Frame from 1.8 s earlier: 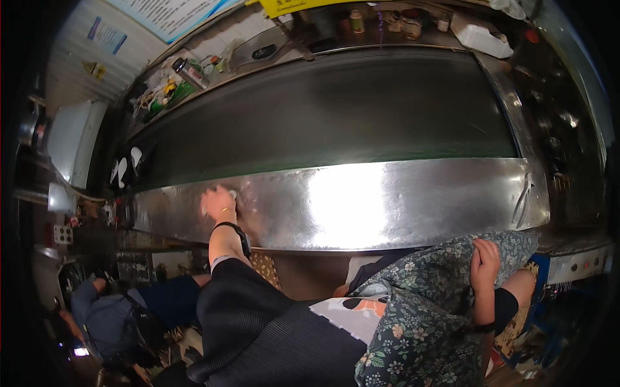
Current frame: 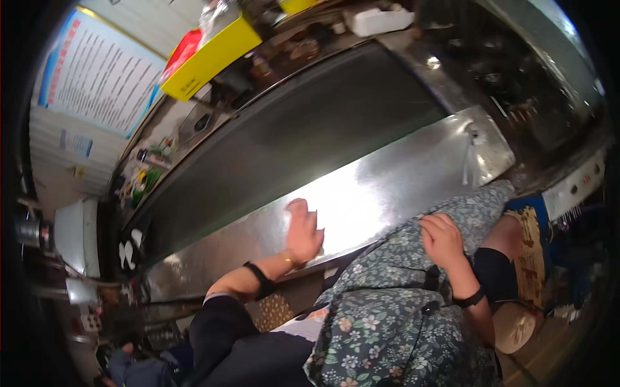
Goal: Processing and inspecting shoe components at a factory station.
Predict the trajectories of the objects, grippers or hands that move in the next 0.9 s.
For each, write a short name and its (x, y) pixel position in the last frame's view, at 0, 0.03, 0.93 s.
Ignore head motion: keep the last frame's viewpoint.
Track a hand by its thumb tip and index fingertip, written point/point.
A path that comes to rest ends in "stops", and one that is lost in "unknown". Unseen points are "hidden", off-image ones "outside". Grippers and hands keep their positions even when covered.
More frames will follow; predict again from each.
left hand: (308, 231)/(299, 217) (332, 227)/(327, 209) (448, 258)/(458, 243)
right hand: (428, 230)/(425, 223) (428, 230)/(425, 223) (410, 237)/(409, 224)

